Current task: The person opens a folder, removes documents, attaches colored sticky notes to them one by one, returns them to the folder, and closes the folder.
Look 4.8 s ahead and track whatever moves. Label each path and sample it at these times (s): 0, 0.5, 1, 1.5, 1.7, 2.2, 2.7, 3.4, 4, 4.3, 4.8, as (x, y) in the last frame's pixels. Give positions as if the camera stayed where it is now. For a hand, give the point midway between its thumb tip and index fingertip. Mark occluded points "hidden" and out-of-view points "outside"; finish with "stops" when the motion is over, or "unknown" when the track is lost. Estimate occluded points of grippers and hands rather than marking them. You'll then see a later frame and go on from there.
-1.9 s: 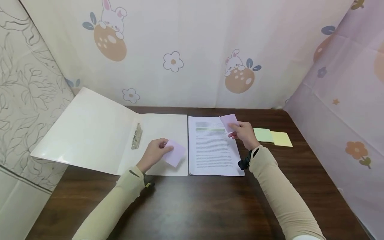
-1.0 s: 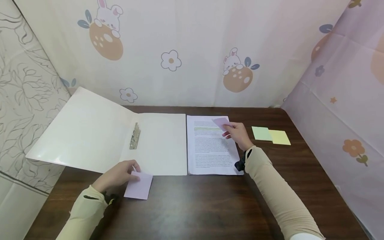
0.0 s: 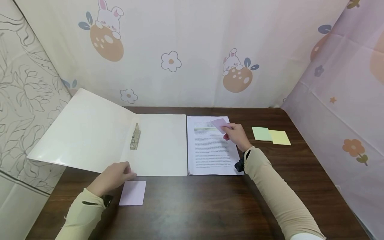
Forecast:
single purple sticky note: (220, 124) (218, 124) (214, 125) (211, 126) (208, 126) (204, 129) (202, 130) (200, 129) (200, 136) stops
left hand: (137, 178) (148, 151) (166, 137) (182, 130) (188, 128) (202, 123) (206, 127) (204, 129) (201, 135) (202, 137) (202, 139)
right hand: (228, 127) (227, 127) (224, 127) (220, 127) (218, 129) (214, 131) (212, 131) (209, 131) (210, 136) (210, 137) (210, 139)

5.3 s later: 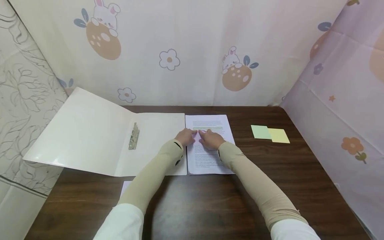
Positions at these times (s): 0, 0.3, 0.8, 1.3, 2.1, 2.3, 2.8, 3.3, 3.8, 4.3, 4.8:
left hand: (202, 136) (200, 137) (199, 137) (198, 137) (195, 138) stops
right hand: (205, 136) (208, 135) (210, 136) (223, 129) (262, 133) (266, 136) (267, 136) (269, 135) stops

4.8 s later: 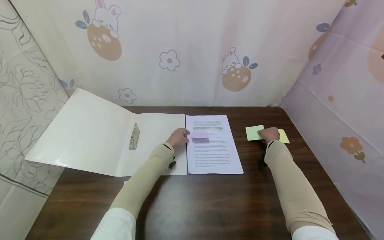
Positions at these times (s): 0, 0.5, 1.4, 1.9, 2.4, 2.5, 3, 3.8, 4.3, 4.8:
green sticky note pad: (255, 133) (247, 130) (226, 128) (218, 127) (211, 127) (210, 128) (208, 129) (207, 131) (206, 134) (205, 137)
left hand: (194, 137) (195, 134) (200, 131) (204, 128) (207, 127) stops
right hand: (267, 133) (259, 129) (239, 126) (230, 126) (224, 125) (224, 126) (221, 127) (211, 134) (210, 136) (213, 133)

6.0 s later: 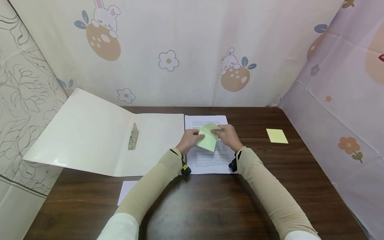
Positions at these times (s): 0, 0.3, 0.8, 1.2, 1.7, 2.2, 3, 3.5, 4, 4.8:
green sticky note pad: (206, 141) (207, 141) (205, 139) (194, 137) (183, 138) (172, 149) (164, 177) (158, 189) (156, 191) (159, 194)
single green sticky note: (211, 129) (212, 128) (216, 126) (225, 123) stops
left hand: (211, 135) (210, 136) (208, 135) (197, 132) (186, 130) (176, 143) (171, 171) (164, 183) (161, 185) (179, 148)
right hand: (218, 132) (218, 131) (222, 126) (230, 125) (231, 125) stops

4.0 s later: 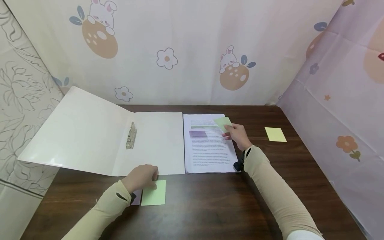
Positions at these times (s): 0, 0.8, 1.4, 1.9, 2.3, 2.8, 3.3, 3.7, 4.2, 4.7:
single green sticky note: (223, 123) (223, 124) (223, 124) (217, 126) (215, 127) (211, 129) (212, 129) (214, 131) (213, 133) (215, 135)
left hand: (160, 185) (178, 148) (189, 132) (197, 129) (202, 134) (212, 133) (214, 130) (214, 132) (213, 134) (214, 139)
right hand: (231, 126) (231, 126) (231, 127) (227, 129) (226, 130) (222, 131) (222, 131) (221, 132) (226, 131) (227, 135)

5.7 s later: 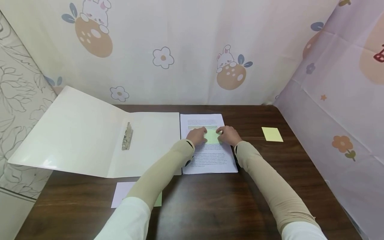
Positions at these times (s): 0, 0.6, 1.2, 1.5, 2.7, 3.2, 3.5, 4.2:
left hand: (212, 137) (213, 136) (212, 136) (214, 136) (203, 142) (196, 142) (198, 141) (216, 155)
right hand: (224, 136) (216, 135) (221, 135) (216, 135) unknown

